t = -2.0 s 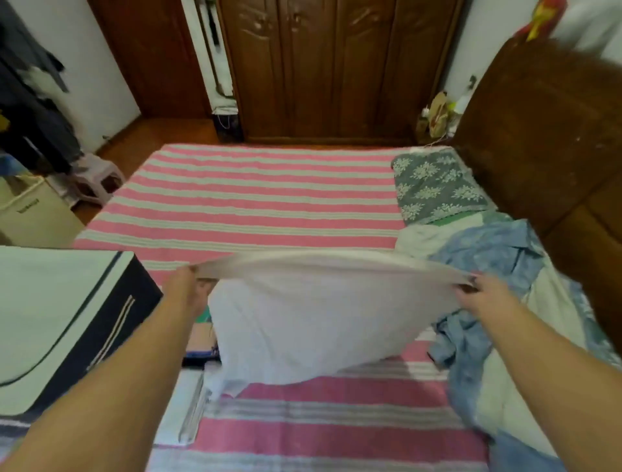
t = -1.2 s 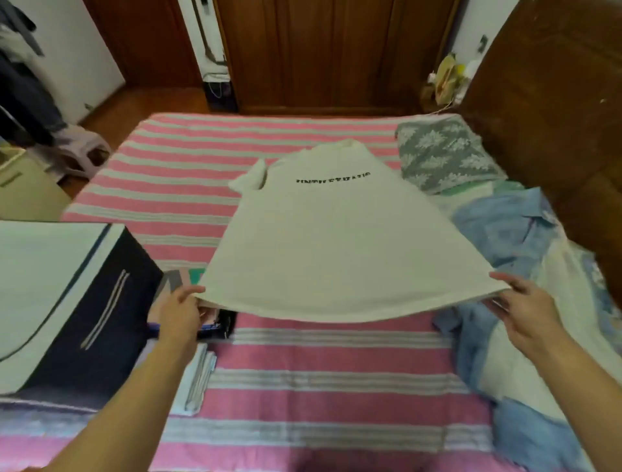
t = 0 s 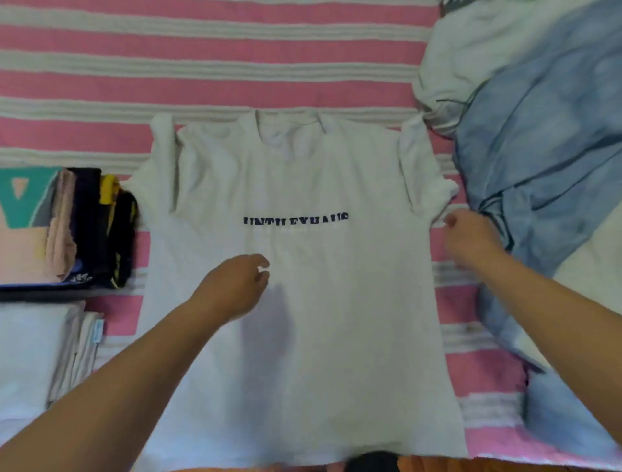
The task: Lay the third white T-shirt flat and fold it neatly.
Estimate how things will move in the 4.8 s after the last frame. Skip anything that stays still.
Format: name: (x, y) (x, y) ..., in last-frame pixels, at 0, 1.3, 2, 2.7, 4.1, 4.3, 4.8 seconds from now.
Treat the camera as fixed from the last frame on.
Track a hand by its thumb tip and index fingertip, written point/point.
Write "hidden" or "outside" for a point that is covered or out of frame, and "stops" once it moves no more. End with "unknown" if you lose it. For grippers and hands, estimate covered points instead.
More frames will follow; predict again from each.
white T-shirt with dark lettering: (296, 287) (309, 245) (266, 293) (245, 309) (257, 233) (257, 236) (255, 226)
left hand: (265, 269)/(267, 260) (316, 181)/(325, 191) (248, 99)/(259, 103) (237, 158)/(248, 158) (287, 140)/(284, 133) (298, 160)/(298, 158) (242, 155)/(235, 133)
right hand: (452, 229)/(446, 227) (401, 196)/(400, 205) outside/(355, 460) (251, 436)/(263, 406) (306, 222)/(318, 212) (305, 222)/(315, 218) (295, 194)/(307, 173)

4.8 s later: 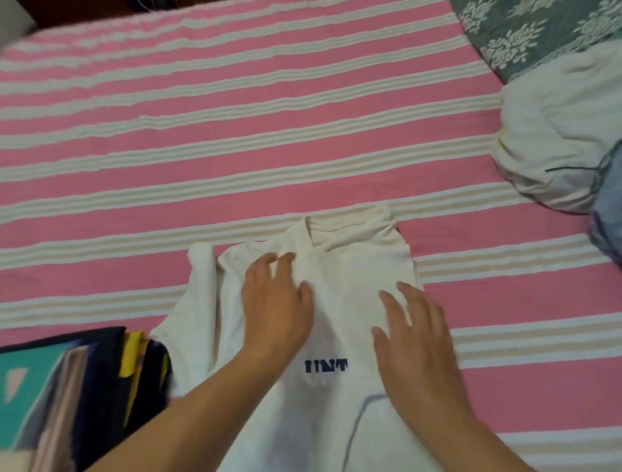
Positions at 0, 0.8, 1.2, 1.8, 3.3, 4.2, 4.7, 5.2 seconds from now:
white T-shirt with dark lettering: (326, 380) (325, 400) (332, 456) outside outside (386, 357) (384, 357) (395, 383)
left hand: (299, 278)/(286, 250) (248, 289)/(224, 265) outside outside outside (328, 229)/(315, 232) (343, 254)/(339, 239) (395, 250)/(377, 230)
right hand: (377, 327)/(388, 292) (338, 284)/(342, 260) (351, 348)/(357, 353) (278, 315)/(305, 300) (461, 282)/(457, 285) (484, 265)/(484, 265) (487, 263)/(484, 267) (493, 295)/(485, 294)

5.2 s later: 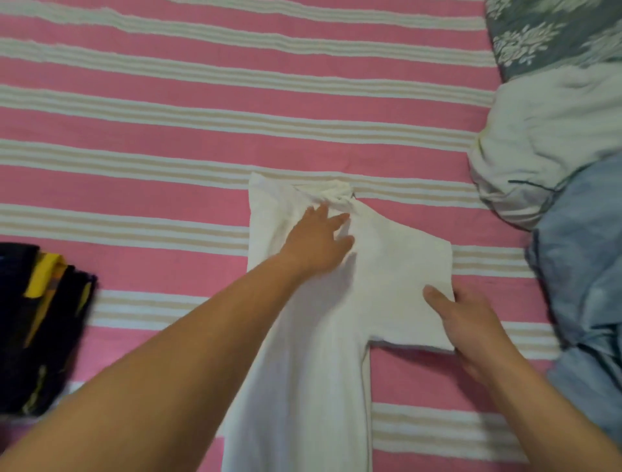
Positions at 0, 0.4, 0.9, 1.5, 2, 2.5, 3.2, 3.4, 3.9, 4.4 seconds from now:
white T-shirt with dark lettering: (316, 350) (298, 353) (301, 332) (292, 415) outside (299, 470) (294, 467) (295, 471) outside outside
left hand: (348, 227)/(338, 204) (261, 238)/(277, 248) (272, 239)/(247, 227) (245, 301)/(247, 272) (264, 329)/(241, 302) (268, 298)/(263, 274) outside outside outside outside
right hand: (425, 288)/(419, 285) (288, 276)/(295, 254) (340, 210)/(356, 196) (356, 302)/(356, 272) (344, 327)/(367, 298) (350, 298)/(358, 271) outside outside outside outside

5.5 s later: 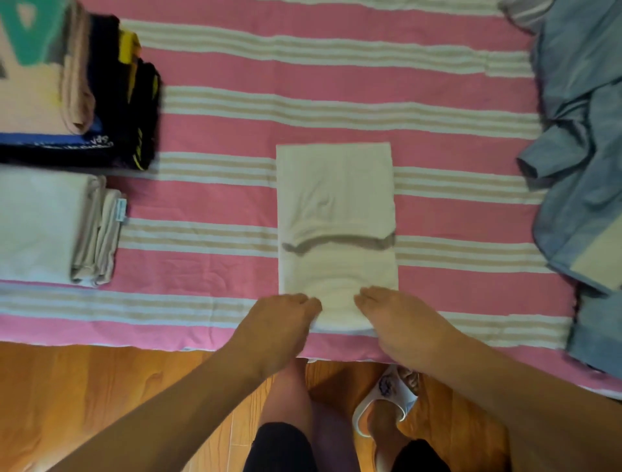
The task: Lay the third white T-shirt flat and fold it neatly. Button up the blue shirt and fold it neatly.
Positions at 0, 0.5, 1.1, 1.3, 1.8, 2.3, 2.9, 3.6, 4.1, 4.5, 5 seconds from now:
white T-shirt with dark lettering: (336, 236) (340, 256) (337, 259) (333, 306) outside (13, 222) (20, 213) stops
blue button-up shirt: (580, 185) (580, 185) (580, 185) (580, 185) (580, 185) (580, 185) (580, 185) outside outside (402, 213) (329, 224)
left hand: (291, 325)/(311, 316) (289, 217)/(282, 190) (296, 238)/(266, 237) (270, 272)/(263, 268) outside (25, 219)/(20, 182) (158, 248)/(173, 238) outside unknown
right hand: (380, 315)/(355, 290) (379, 208)/(381, 186) (356, 239)/(395, 213) (351, 269)/(346, 270) (29, 204)/(44, 202) (50, 221)/(59, 184) (327, 281)/(333, 234) outside outside outside (405, 227)/(410, 230)

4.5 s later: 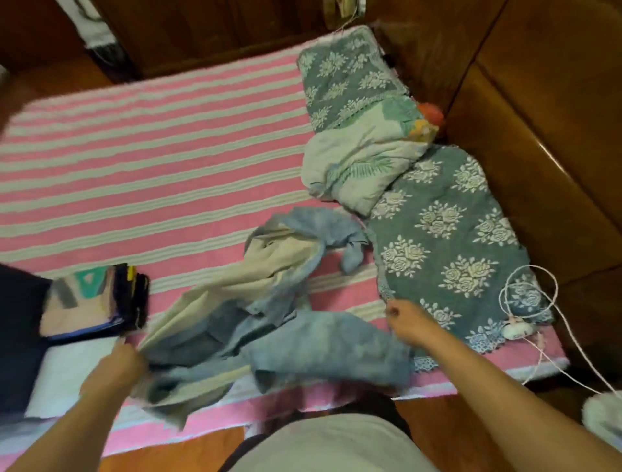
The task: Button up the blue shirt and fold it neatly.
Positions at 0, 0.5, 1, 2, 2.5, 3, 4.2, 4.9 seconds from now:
blue button-up shirt: (272, 311) (208, 330) (141, 341) (190, 284) (133, 330) (99, 424) (105, 447) outside
left hand: (148, 363)/(135, 355) (113, 373)/(122, 368) (131, 274)/(130, 243) outside outside (22, 410)/(22, 414) outside (9, 423)/(33, 424)
right hand: (390, 319)/(382, 320) (259, 320)/(259, 322) (166, 250)/(151, 251) outside (166, 235)/(142, 222) (127, 371)/(114, 386) (48, 360)/(25, 363) (42, 389)/(22, 390)

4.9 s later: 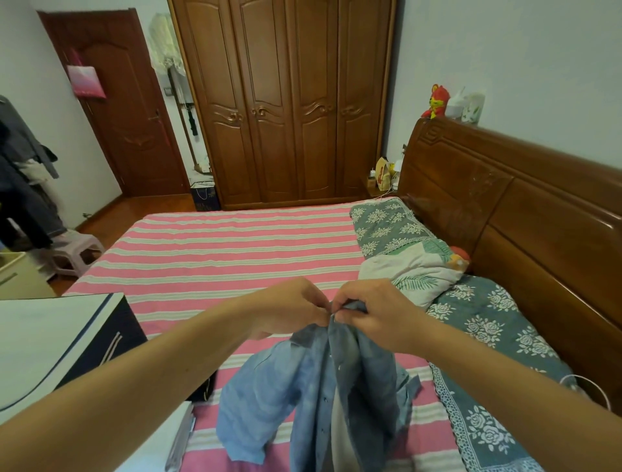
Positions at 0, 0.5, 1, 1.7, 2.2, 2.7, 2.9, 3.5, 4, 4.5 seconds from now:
blue button-up shirt: (326, 394) (327, 402) (333, 398) (357, 308) (401, 183) (336, 285) (317, 306) (334, 424) (329, 454) outside
left hand: (330, 321)/(332, 329) (339, 333)/(325, 335) (323, 369)/(309, 359) (328, 205)/(333, 197) (363, 114)/(337, 92) (268, 210)/(278, 220) (243, 192)/(240, 192) (301, 443)/(298, 421) outside/(267, 468) outside
right hand: (336, 313)/(332, 310) (335, 321)/(337, 316) (396, 335)/(391, 322) (446, 174)/(433, 181) outside (407, 130)/(375, 116) (352, 170)/(360, 152) (389, 407)/(400, 391) (422, 465)/(405, 430) outside

